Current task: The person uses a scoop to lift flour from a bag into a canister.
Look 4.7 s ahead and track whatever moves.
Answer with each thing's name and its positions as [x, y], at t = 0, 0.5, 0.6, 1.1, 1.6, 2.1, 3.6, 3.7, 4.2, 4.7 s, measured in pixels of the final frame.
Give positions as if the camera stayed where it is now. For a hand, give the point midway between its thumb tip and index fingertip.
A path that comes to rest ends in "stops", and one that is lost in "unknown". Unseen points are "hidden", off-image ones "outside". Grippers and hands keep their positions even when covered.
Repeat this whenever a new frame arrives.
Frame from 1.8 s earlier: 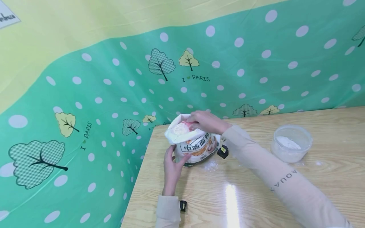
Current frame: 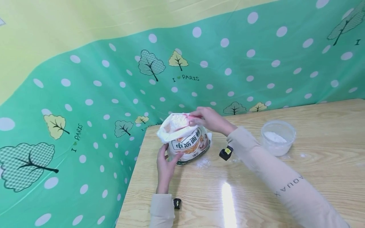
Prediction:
pink plastic scoop: [184, 120] [186, 119] [187, 119] [189, 116] [193, 115] [199, 114] [224, 111] [226, 112] [234, 113] [243, 114]
right hand: [188, 118] [190, 117] [191, 117] [194, 115] [199, 114] [206, 112] [233, 112] [235, 113] [244, 114] [253, 115]

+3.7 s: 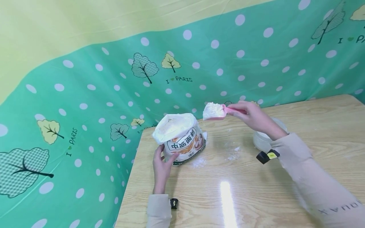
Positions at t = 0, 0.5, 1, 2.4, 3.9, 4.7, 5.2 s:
pink plastic scoop: [218, 111] [226, 112] [235, 113] [264, 118] [281, 124] [286, 125] [287, 125]
right hand: [227, 112] [236, 113] [244, 113] [277, 120] [296, 126] [301, 125] [301, 124]

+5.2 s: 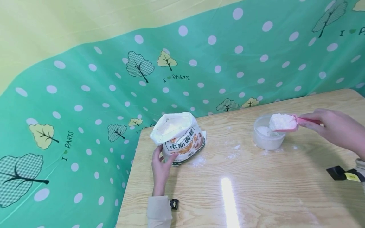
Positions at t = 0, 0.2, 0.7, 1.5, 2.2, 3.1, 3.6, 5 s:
pink plastic scoop: [288, 122] [288, 123] [287, 123] [287, 121] [287, 121] [288, 119] [283, 116] [238, 115]
right hand: [302, 122] [301, 122] [300, 122] [299, 119] [298, 119] [299, 118] [295, 115] [246, 116]

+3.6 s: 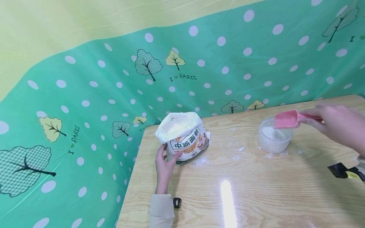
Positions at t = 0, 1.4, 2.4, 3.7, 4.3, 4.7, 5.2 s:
pink plastic scoop: [291, 119] [245, 117] [218, 114] [193, 116] [187, 118] [184, 119] [183, 118]
right hand: [303, 118] [254, 117] [224, 115] [198, 114] [191, 117] stops

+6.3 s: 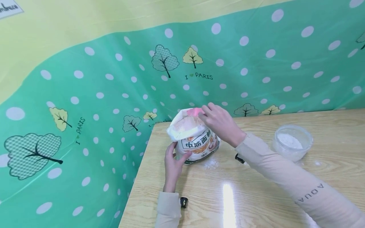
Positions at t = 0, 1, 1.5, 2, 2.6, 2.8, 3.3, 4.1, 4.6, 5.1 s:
right hand: [203, 115] [201, 117] [198, 118] [196, 116] [191, 115] [192, 116] [196, 118] [195, 122] [192, 118] [191, 122]

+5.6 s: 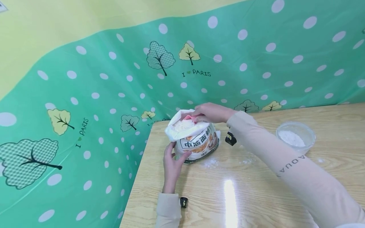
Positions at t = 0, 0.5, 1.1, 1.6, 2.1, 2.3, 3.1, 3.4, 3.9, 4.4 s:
pink plastic scoop: [187, 120] [187, 121] [192, 119] [193, 118] [194, 117] [194, 117] [194, 115] [195, 115] [198, 114] [203, 113]
right hand: [191, 120] [190, 121] [197, 117] [200, 116] [201, 116] [202, 116] [201, 114] [202, 114] [206, 112] [211, 112]

